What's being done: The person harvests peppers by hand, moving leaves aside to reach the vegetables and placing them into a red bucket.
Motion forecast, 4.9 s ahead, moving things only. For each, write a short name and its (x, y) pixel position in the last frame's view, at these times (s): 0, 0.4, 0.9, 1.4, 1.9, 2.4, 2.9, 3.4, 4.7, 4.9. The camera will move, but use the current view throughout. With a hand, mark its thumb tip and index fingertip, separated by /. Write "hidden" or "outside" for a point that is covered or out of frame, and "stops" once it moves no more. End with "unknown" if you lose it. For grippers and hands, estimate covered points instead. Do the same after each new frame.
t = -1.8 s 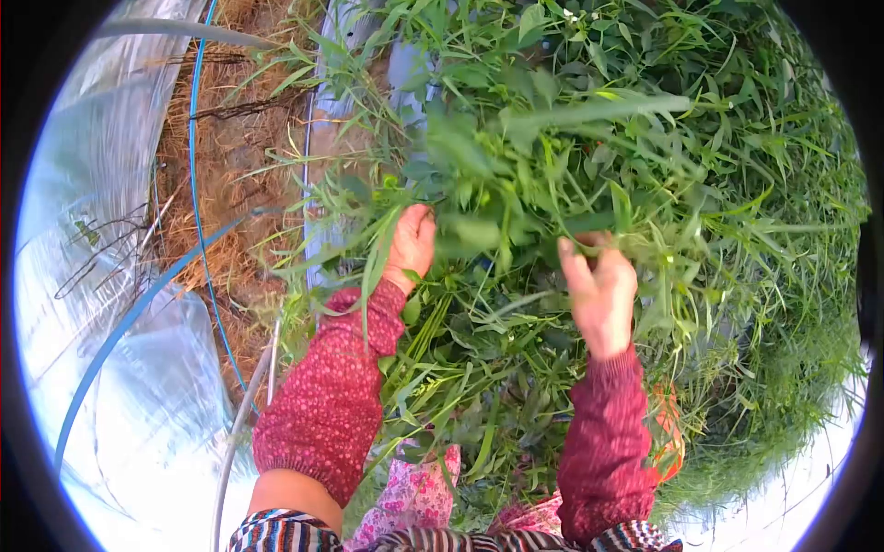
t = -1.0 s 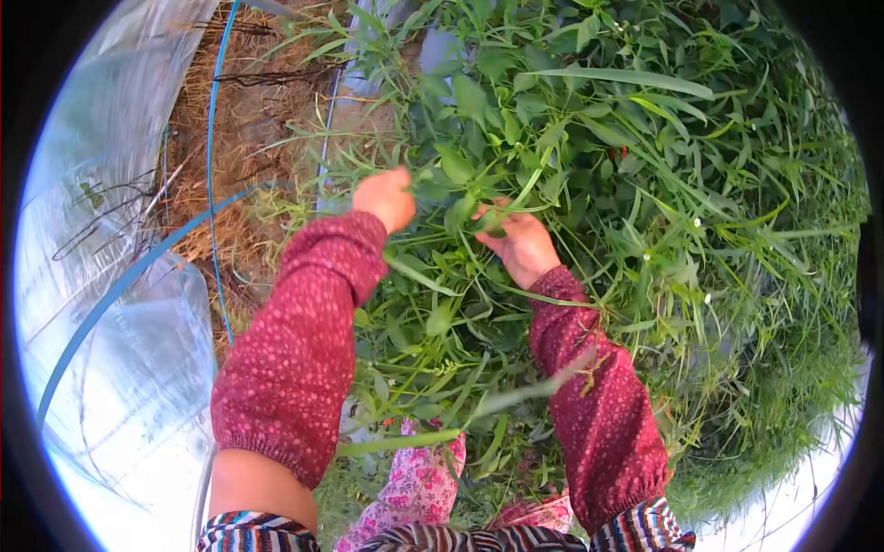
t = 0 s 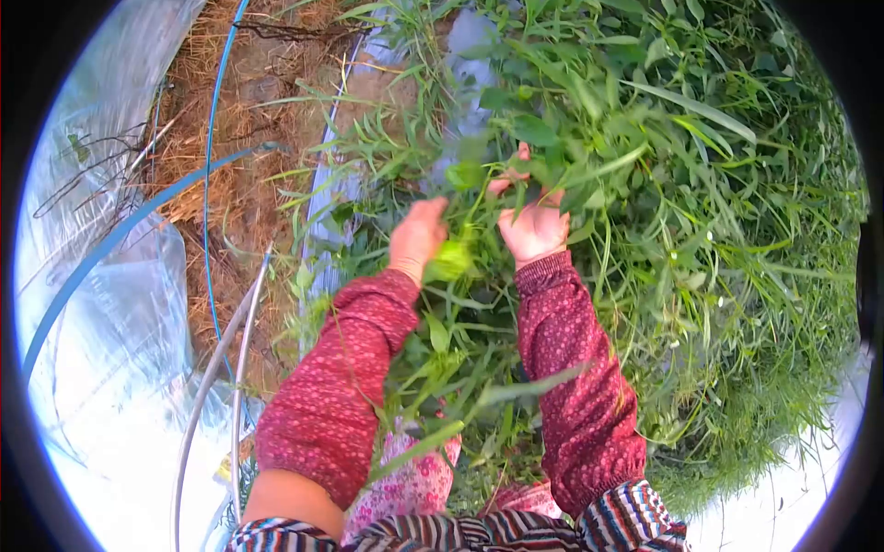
handful of green peppers: hidden (486, 225) (440, 262) (457, 294) (472, 322) (492, 267) (504, 310) hidden hidden hidden
left hand: (439, 229)/(441, 207) (499, 239)/(491, 208) (473, 237)/(472, 239) (525, 306)/(516, 292) (504, 332)/(496, 326) (498, 295)/(487, 270) (492, 331)/(501, 297) (556, 236)/(589, 212) (507, 199)/(542, 186) (561, 188)/(574, 179)
right hand: (552, 170)/(535, 152) (533, 189)/(526, 185) (542, 187)/(533, 183) (542, 181)/(536, 174) (535, 199)/(520, 193) (494, 272)/(476, 272) (502, 296)/(492, 310) (492, 347)/(505, 305) (535, 176)/(529, 176) (526, 179)/(519, 176)

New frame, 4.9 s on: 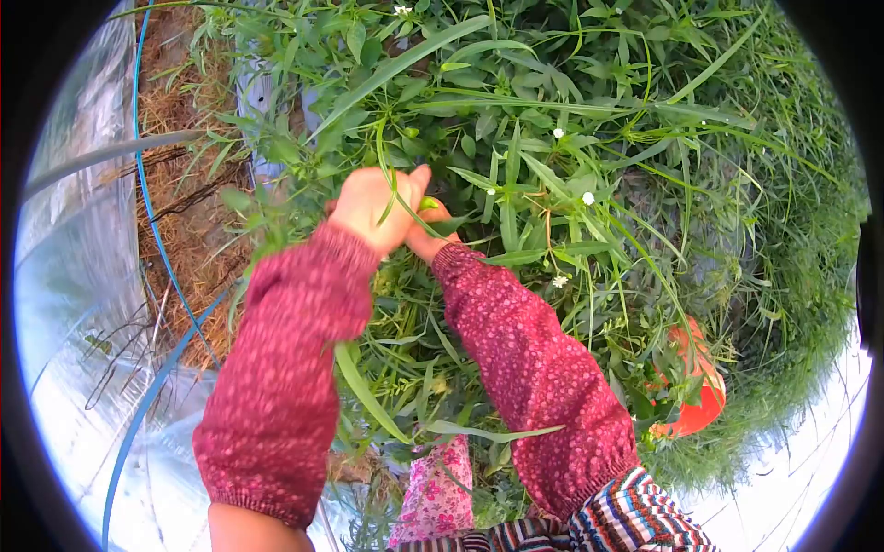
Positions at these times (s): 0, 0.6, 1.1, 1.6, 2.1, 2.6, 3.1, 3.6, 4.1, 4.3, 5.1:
handful of green peppers: hidden hidden hidden hidden hidden hidden (456, 233) (455, 206) (440, 155) (442, 147) (466, 160)
left hand: (402, 207)/(415, 188) (360, 207)/(363, 204) (476, 213)/(483, 205) (411, 185)/(406, 191) (377, 195)/(380, 183) (381, 191)/(376, 187) (413, 182)/(405, 164) (394, 205)/(383, 197) (423, 228)/(413, 214) (420, 226)/(413, 214) (380, 200)/(393, 181)
right hand: (393, 211)/(392, 210) (459, 169)/(463, 142) (452, 201)/(452, 187) (413, 239)/(419, 216) (408, 180)/(407, 153) (399, 192)/(407, 176) (446, 215)/(451, 177) (449, 190)/(435, 174) (410, 135)/(413, 143) (423, 116)/(419, 126) (451, 124)/(448, 134)

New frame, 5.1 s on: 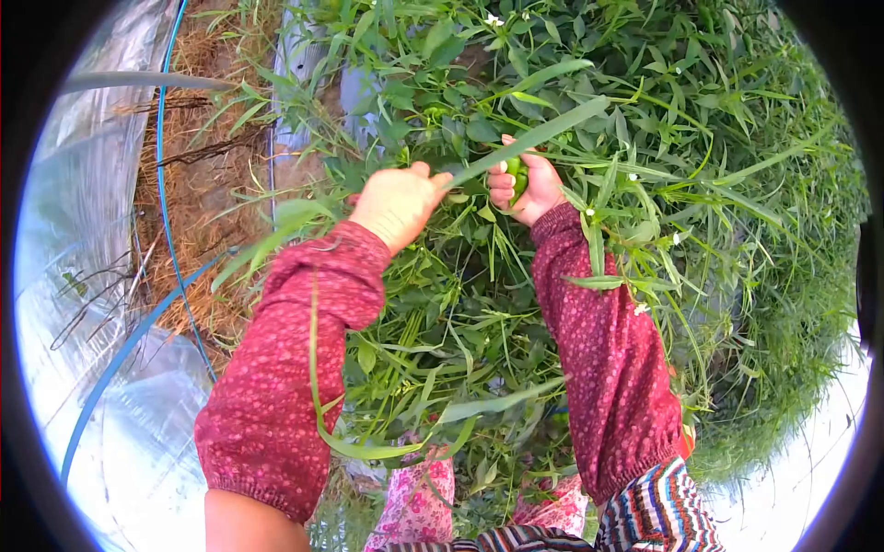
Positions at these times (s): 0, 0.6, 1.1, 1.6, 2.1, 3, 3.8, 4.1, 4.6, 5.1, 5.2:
handful of green peppers: hidden hidden hidden hidden hidden hidden (460, 157) (411, 190) (612, 332) (667, 430) hidden
handful of green peppers: (515, 177) hidden hidden (508, 135) hidden hidden hidden (470, 246) (625, 372) hidden hidden
left hand: (422, 195)/(438, 180) (460, 235)/(458, 232) (453, 251)/(453, 246) (433, 259)/(434, 251) (386, 229)/(395, 221) (461, 105)/(455, 104) (486, 155)/(498, 145) (443, 171)/(452, 164) (626, 333)/(622, 309) (666, 438)/(667, 420) (663, 432)/(664, 420)
right hand: (510, 139)/(503, 148) (429, 113)/(434, 106) (431, 143)/(431, 120) (508, 148)/(506, 124) (454, 204)/(455, 170) (438, 212)/(442, 208) (442, 239)/(439, 200) (456, 241)/(463, 202) (640, 366)/(627, 338) (646, 441)/(642, 428) (623, 435)/(620, 426)

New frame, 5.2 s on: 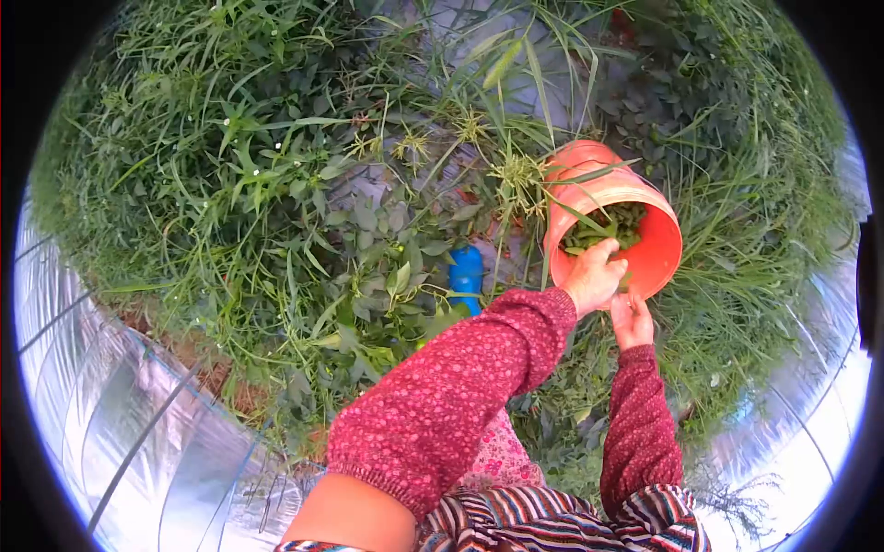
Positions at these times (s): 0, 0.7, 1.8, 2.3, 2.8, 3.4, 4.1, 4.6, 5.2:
red plastic bucket: (612, 224) (606, 227) (414, 116) (425, 123) stops
left hand: (618, 263)/(614, 247) (460, 237)/(456, 231) (374, 333)/(379, 305) (281, 257)/(285, 249) (281, 264)/(283, 255) (283, 265)/(291, 259) (293, 291)/(287, 276) (252, 288)/(256, 263) (263, 291)/(264, 278)
right hand: (637, 294)/(628, 288) (592, 296)/(589, 294) (456, 178)/(457, 175) (315, 293)/(319, 280) (350, 363)/(347, 350) (359, 325)/(365, 316) (273, 254)/(280, 251) (274, 271)/(273, 263) (282, 294)/(281, 289)

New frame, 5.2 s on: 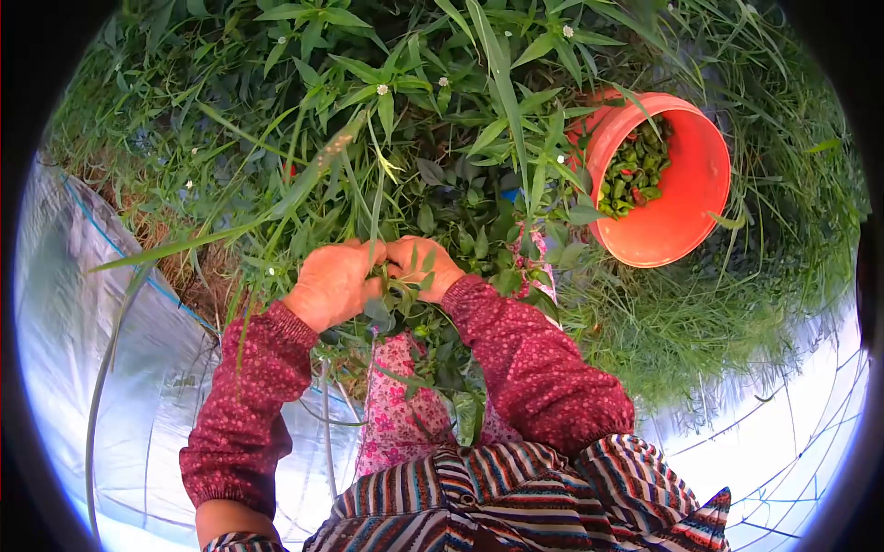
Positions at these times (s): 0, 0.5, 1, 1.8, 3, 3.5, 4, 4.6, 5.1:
handful of green peppers: hidden (335, 315) hidden hidden (378, 125) (379, 139) (698, 207) hidden hidden
left hand: (376, 286)/(374, 259) (372, 296)/(383, 268) (420, 145)/(405, 144) (426, 112)/(426, 97) (398, 93)/(408, 106) (401, 98)/(404, 124) (707, 223)/(700, 196) (484, 147)/(472, 112) (508, 172)/(511, 147)
right hand: (387, 275)/(382, 263) (394, 286)/(378, 244) (378, 298)/(336, 259) (368, 291)/(344, 266) (383, 153)/(384, 111) (391, 165)/(388, 168) (370, 269)/(365, 261) (376, 296)/(360, 269) (391, 314)/(376, 292)

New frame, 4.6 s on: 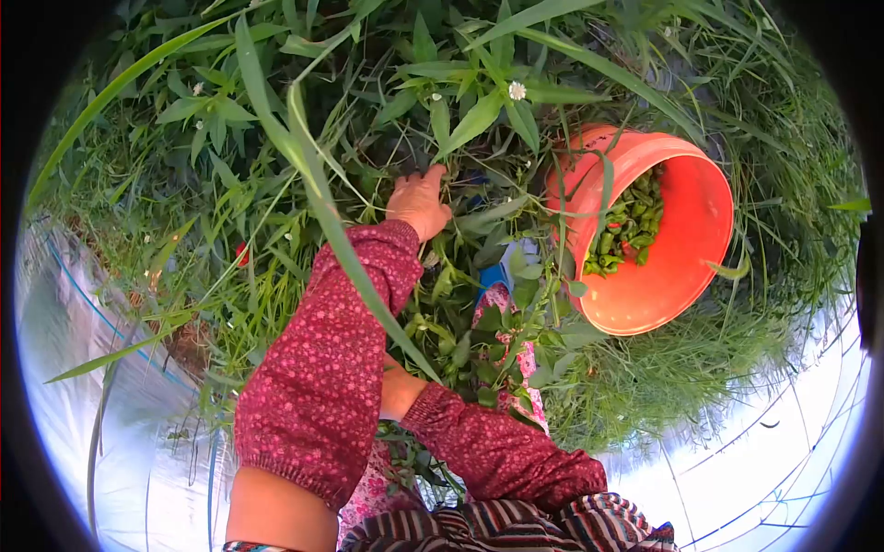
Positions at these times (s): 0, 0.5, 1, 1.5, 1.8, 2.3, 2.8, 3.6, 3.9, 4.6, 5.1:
leafy weed stalks: hidden (489, 225) (230, 312) hidden hidden hidden hidden hidden hidden hidden hidden
small green pepper: hidden hidden hidden hidden hidden hidden hidden (334, 170) (319, 228) (340, 279) hidden
left hand: (450, 215)/(435, 172) (475, 248)/(477, 217) (198, 324)/(219, 278) (435, 300)/(439, 284) (472, 313)/(472, 279) (329, 306)/(310, 287) (314, 269)/(311, 258) (335, 190)/(326, 169) (334, 235)/(316, 223) (355, 272)/(348, 269) (344, 138)/(342, 138)
right hand: (336, 402)/(319, 370) (356, 414)/(341, 386) (314, 403)/(299, 371) (354, 298)/(349, 305) (317, 254)/(301, 235) (407, 248)/(381, 240) (364, 244)/(352, 206) (403, 211)/(399, 185) (378, 231)/(381, 198) (345, 250)/(352, 247) (371, 253)/(369, 251)

